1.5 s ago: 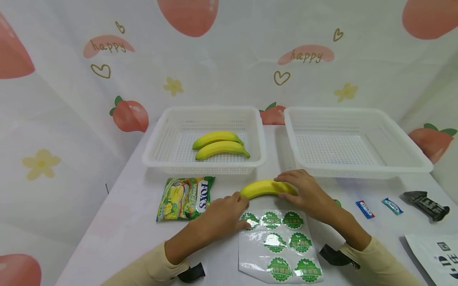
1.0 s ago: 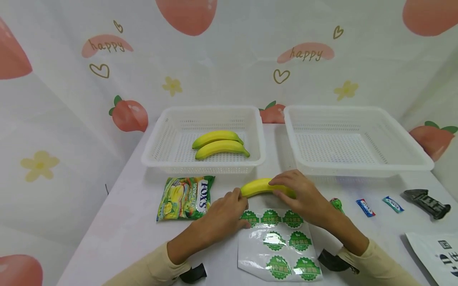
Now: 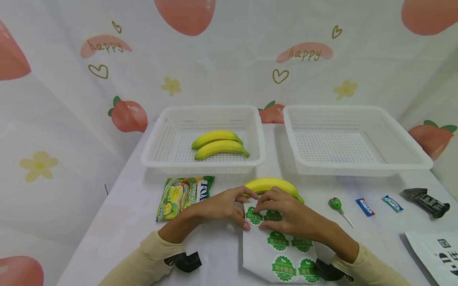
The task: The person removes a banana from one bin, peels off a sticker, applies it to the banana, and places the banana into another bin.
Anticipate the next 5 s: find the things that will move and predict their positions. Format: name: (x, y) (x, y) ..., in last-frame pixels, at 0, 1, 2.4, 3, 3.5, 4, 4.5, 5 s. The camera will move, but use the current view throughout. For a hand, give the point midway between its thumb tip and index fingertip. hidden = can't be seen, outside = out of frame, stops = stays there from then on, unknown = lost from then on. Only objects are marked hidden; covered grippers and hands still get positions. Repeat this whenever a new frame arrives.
yellow banana: (271, 185) (271, 185) (269, 186) (270, 188) (270, 189) (271, 191) (276, 195) (275, 197)
round green sticker: (253, 214) (258, 204) (269, 184) (269, 188) (268, 190) (268, 192) (268, 192) (271, 195)
left hand: (252, 213) (252, 207) (262, 186) (265, 189) (266, 193) (263, 196) (277, 186) (301, 157)
right hand: (255, 224) (266, 211) (275, 185) (271, 192) (268, 193) (272, 196) (280, 200) (282, 201)

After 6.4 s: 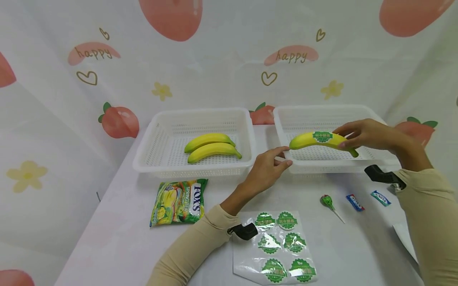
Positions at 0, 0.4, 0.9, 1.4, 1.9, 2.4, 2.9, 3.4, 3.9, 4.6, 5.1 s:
yellow banana: (323, 139) (320, 151) (318, 157) (311, 159) stops
round green sticker: (322, 137) (318, 148) (317, 156) (313, 157) stops
left hand: (291, 156) (291, 156) (291, 156) (291, 157) (289, 160) (264, 182) (218, 166) (213, 167) stops
right hand: (336, 140) (331, 152) (331, 157) (322, 148) (310, 163) (310, 164) (310, 164) (285, 158) (234, 149) (213, 142) (213, 147)

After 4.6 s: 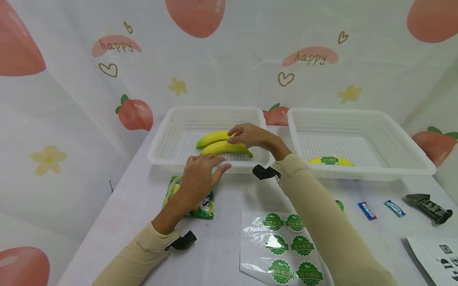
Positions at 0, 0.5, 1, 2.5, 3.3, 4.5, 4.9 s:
yellow banana: (226, 147) (224, 147) (221, 152) (265, 175) (273, 188) (272, 186) (271, 185)
glossy white sticker sheet: (278, 246) (278, 246) (278, 246) (278, 246) (278, 246) (275, 244) (272, 238)
round green sticker: (273, 222) (273, 222) (273, 222) (273, 222) (273, 222) (273, 222) (267, 214)
left hand: (226, 164) (225, 165) (226, 165) (225, 165) (231, 165) (258, 220) (259, 211)
right hand: (226, 139) (225, 145) (229, 152) (280, 179) (284, 190) (281, 189) (271, 213)

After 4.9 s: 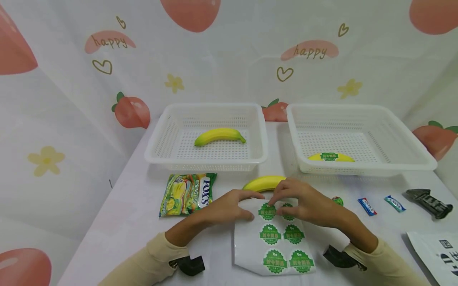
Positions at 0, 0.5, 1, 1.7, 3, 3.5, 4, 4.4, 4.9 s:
glossy white sticker sheet: (272, 236) (271, 232) (272, 232) (275, 242) stops
round green sticker: (267, 211) (268, 208) (268, 205) (274, 194) (274, 183) (274, 182) (275, 185) stops
left hand: (259, 209) (257, 204) (258, 206) (263, 211) (270, 180) (268, 183) (272, 186) (274, 190) (271, 190)
right hand: (271, 211) (267, 214) (270, 213) (277, 201) (282, 184) (280, 183) (273, 190) stops

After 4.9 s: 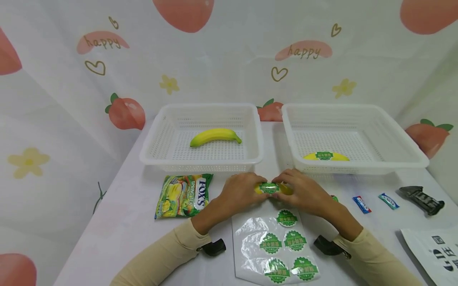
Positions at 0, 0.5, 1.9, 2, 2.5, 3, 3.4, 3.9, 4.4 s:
yellow banana: (271, 188) (271, 188) (277, 191) (277, 190) (303, 186) (333, 140) (329, 127) (326, 139) (323, 146)
round green sticker: (270, 188) (269, 188) (272, 189) (272, 188) (303, 184) (338, 138) (331, 126) (324, 137) (320, 144)
left hand: (267, 190) (264, 190) (299, 154) stops
right hand: (273, 192) (275, 192) (282, 197) (283, 196) (317, 189) (351, 147) (345, 132) (341, 142) (338, 146)

